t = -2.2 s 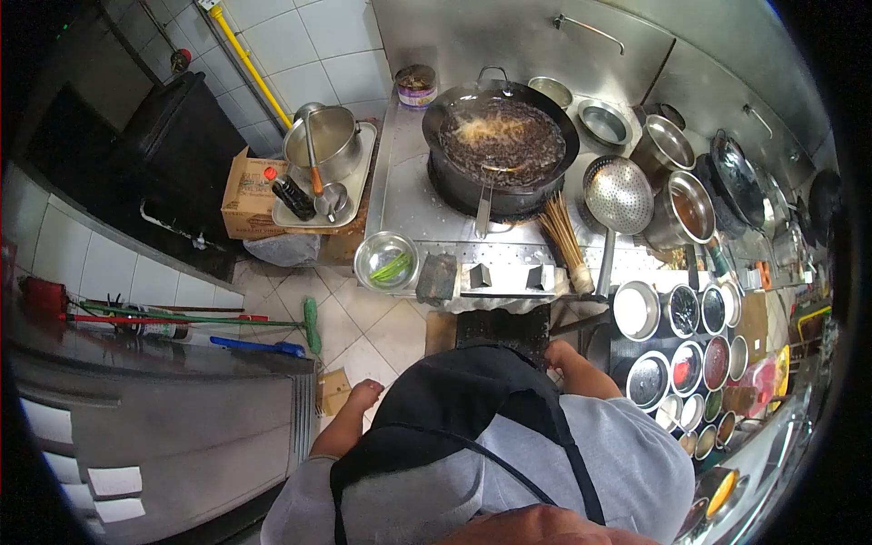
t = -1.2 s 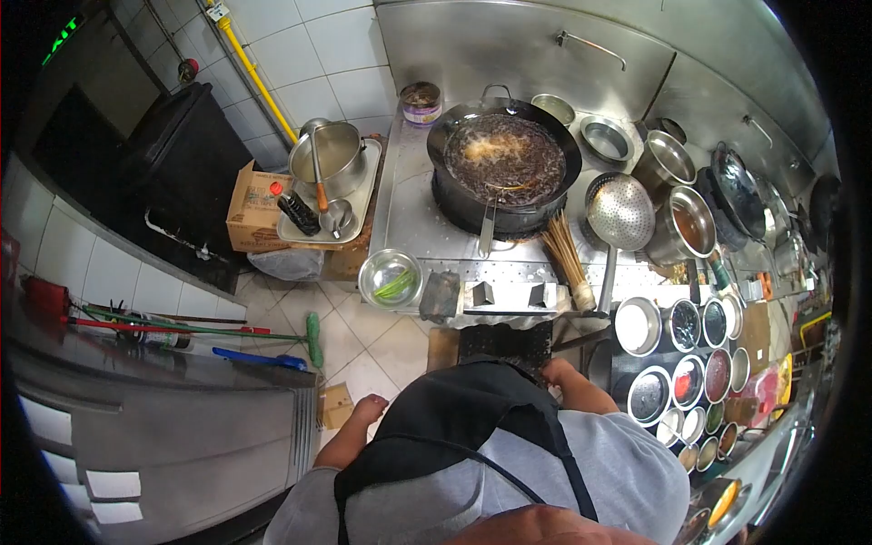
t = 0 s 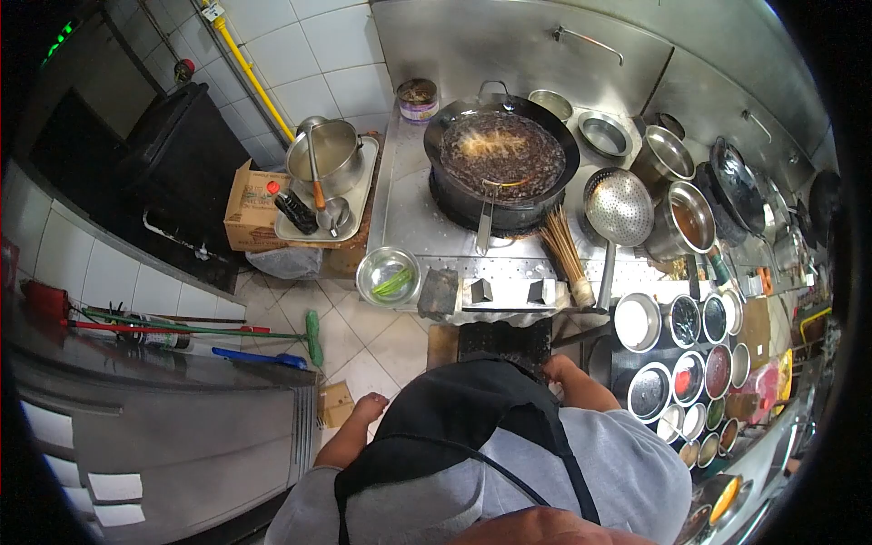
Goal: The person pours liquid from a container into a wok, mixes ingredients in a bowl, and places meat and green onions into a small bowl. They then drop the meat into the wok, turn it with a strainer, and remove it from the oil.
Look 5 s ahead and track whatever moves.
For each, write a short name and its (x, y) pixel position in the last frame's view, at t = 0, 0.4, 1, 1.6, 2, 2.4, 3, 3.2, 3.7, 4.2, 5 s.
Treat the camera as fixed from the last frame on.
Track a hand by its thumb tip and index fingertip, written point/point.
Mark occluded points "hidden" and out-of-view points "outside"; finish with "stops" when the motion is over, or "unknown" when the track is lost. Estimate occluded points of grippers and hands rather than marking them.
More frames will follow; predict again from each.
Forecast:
wire mesh strainer: (499, 173) (499, 173) (499, 173) (504, 149) (505, 140) (512, 139) (510, 136) (524, 138) (520, 164) (520, 152) (507, 129)
piece of fried meat: (485, 142) (485, 142) (485, 142) (483, 143) (484, 148) (492, 140) (480, 151) (469, 155) (469, 155) (461, 151) (479, 168)
piece of fried meat: hidden hidden hidden hidden (489, 127) (499, 125) hidden hidden hidden hidden (462, 154)
left hand: (386, 405)/(383, 401) (385, 404)/(387, 403) (383, 412)/(386, 405) (380, 419)/(380, 417) (383, 408)/(385, 401) (380, 414)/(381, 409) (386, 409)/(386, 406) (384, 408)/(386, 407) (386, 422)/(383, 428) (389, 411)/(384, 410) (388, 410)/(384, 411)
right hand: (547, 374)/(549, 375) (551, 376)/(551, 375) (499, 251)/(486, 259) (535, 209)/(534, 214) (548, 225)/(549, 231) (553, 225)/(554, 227) (557, 230)/(555, 231) (563, 229)/(562, 229) (574, 224)/(576, 230) (575, 238)/(572, 238) (587, 238)/(586, 229)

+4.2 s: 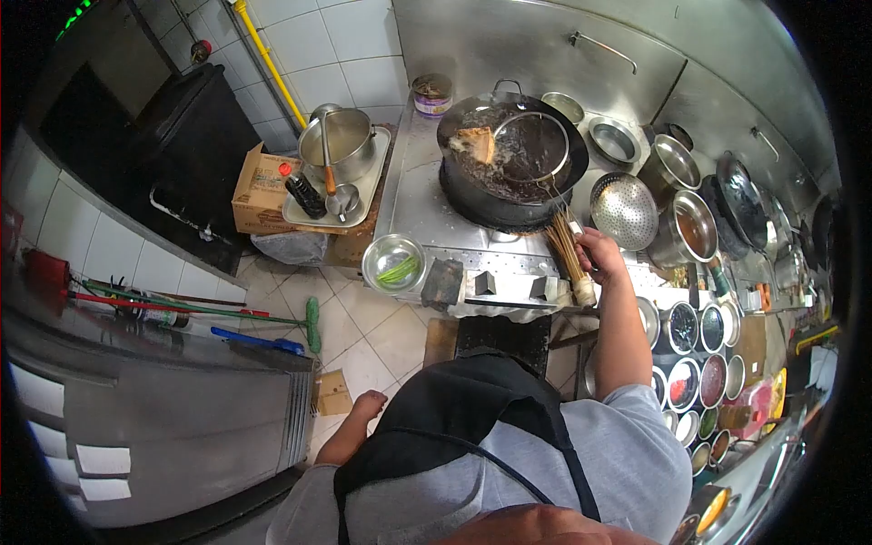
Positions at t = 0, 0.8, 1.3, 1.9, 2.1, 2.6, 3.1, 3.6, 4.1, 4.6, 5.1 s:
wire mesh strainer: (531, 150) (521, 125) (540, 154) (511, 152) (521, 153) (516, 156) (533, 165) (512, 176) stops
piece of fried meat: (476, 143) (492, 160) (492, 160) (474, 134) (489, 130) (502, 129) (503, 141) stops
left hand: (385, 399)/(381, 398) (385, 398)/(381, 399) (381, 401)/(378, 401) (389, 398)/(385, 393) (388, 394)/(385, 394) (390, 394)/(386, 391) (385, 403)/(383, 400) (388, 418)/(388, 425) (400, 446)/(401, 452) (406, 470)/(406, 471) (348, 438)/(347, 435)
right hand: (580, 235)/(578, 235) (593, 236)/(592, 227) (600, 222)/(602, 227) (565, 221)/(558, 224) (569, 227)/(558, 227) (558, 221)/(546, 220) (569, 226)/(564, 230) (564, 214)/(578, 219) (503, 167)/(500, 157) (432, 306)/(438, 298) (572, 237)/(576, 233)

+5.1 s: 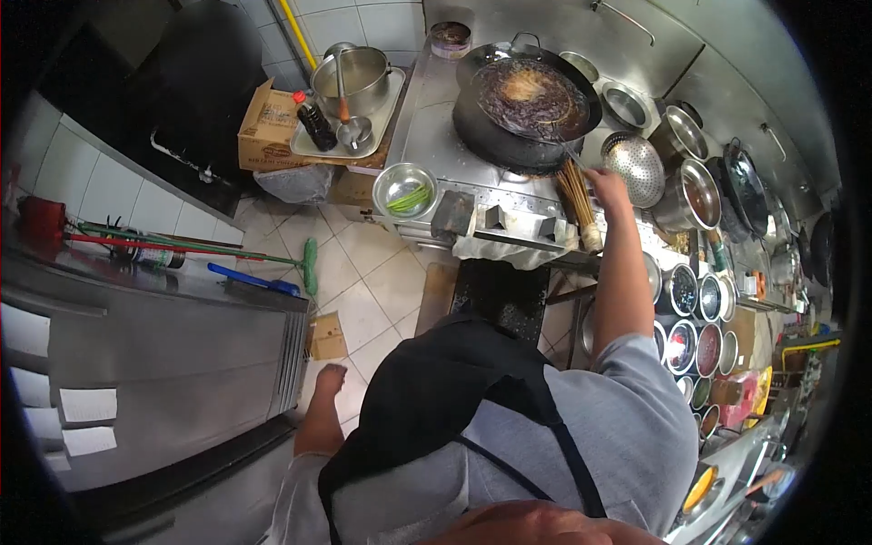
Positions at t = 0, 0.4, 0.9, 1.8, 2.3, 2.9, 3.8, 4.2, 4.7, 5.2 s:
wire mesh strainer: (542, 109) (557, 94) (553, 79) (546, 99) (545, 88) (558, 81) (540, 100) (549, 102) (546, 100) (547, 87)
piece of fried meat: hidden hidden (529, 67) hidden hidden (533, 65) (536, 74) (552, 74) (549, 69) (547, 65)
left hand: (344, 378)/(343, 375) (398, 344)/(392, 345) (412, 352)/(409, 355) (379, 346)/(380, 340) (386, 325)/(382, 328) (391, 314)/(385, 315) (391, 322)/(385, 324) stops
right hand: (587, 174)/(590, 173) (577, 150)/(576, 154) (605, 160)/(601, 154) (608, 162)/(611, 168) (588, 166)/(588, 169) (620, 158)/(617, 160) (597, 165)/(599, 170) (594, 167)/(592, 171) (579, 164)/(577, 167) (582, 168)/(580, 167)

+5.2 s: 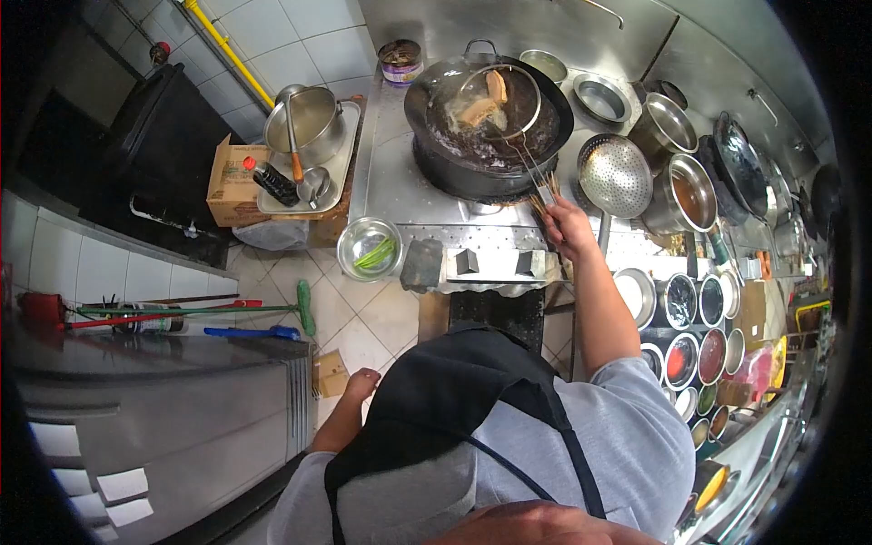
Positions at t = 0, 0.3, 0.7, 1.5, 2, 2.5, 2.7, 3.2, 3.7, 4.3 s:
wire mesh strainer: (504, 106) (499, 101) (502, 94) (535, 121) (496, 127) (504, 129) stops
piece of fried meat: (477, 112) (483, 118) (480, 117) (500, 114) (469, 107) stops
piece of fried meat: (496, 87) (486, 93) (480, 98) hidden hidden hidden hidden hidden hidden hidden
right hand: (550, 204)/(548, 203) (562, 188)/(558, 182) (571, 177)/(566, 168) (606, 183)/(611, 190) (556, 195)/(558, 203) (551, 248)/(545, 259) (536, 344)/(536, 343) (546, 357)/(547, 362) (531, 352)/(534, 355) (539, 353)/(541, 359)

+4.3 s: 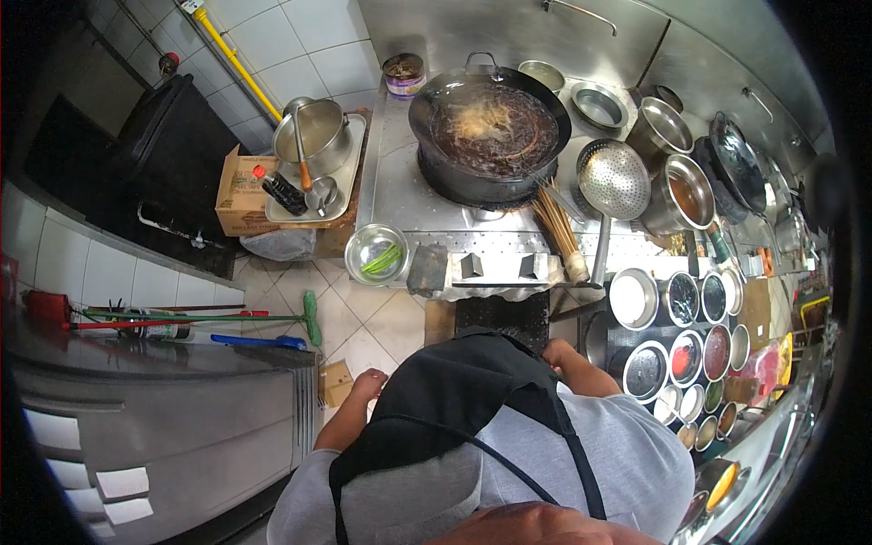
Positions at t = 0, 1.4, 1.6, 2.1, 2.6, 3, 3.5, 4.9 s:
left hand: (387, 376)/(384, 376) (385, 377)/(382, 375) (380, 375)/(378, 376) (358, 408)/(357, 410) (377, 417)/(373, 415) (397, 393)/(388, 390) (394, 396)/(389, 397) (384, 364)/(383, 366)
right hand: (544, 355)/(546, 362) (545, 359)/(547, 363) (540, 340)/(537, 344) (559, 292)/(552, 288) (564, 293)/(561, 293) (524, 367)/(524, 366) (538, 355)/(531, 350) (541, 190)/(539, 194)

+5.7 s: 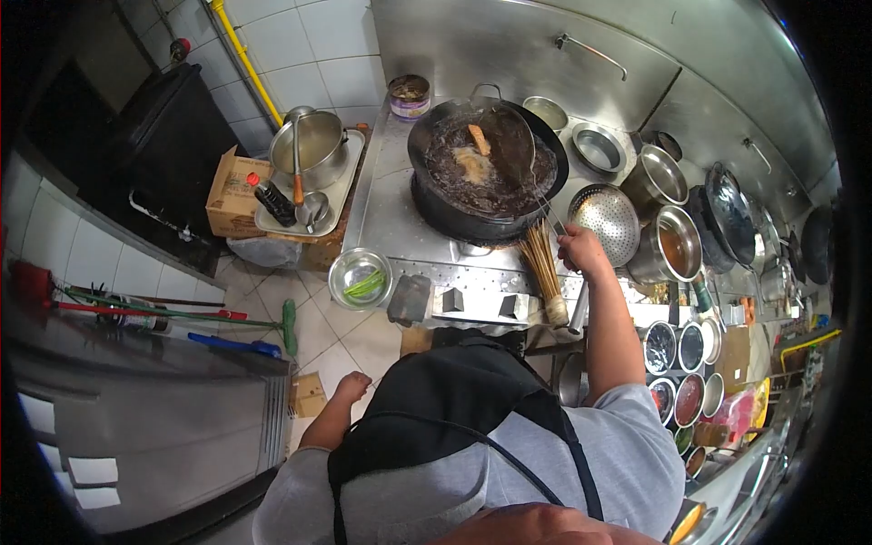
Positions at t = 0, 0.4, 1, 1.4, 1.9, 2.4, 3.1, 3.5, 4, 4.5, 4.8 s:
wire mesh strainer: (510, 147) (530, 147) (485, 163) (511, 170) (486, 170) (489, 159) (502, 170) stops
piece of fried meat: (480, 139) (458, 135) (458, 135) (458, 135) (458, 135) (477, 130) hidden hidden hidden hidden hidden
right hand: (561, 238)/(555, 231) (580, 224)/(577, 228) (534, 233)/(534, 241) (559, 238)/(558, 242) (549, 236)/(540, 231) (548, 244)/(537, 234) (536, 333)/(534, 344) (522, 392)/(525, 396) stops

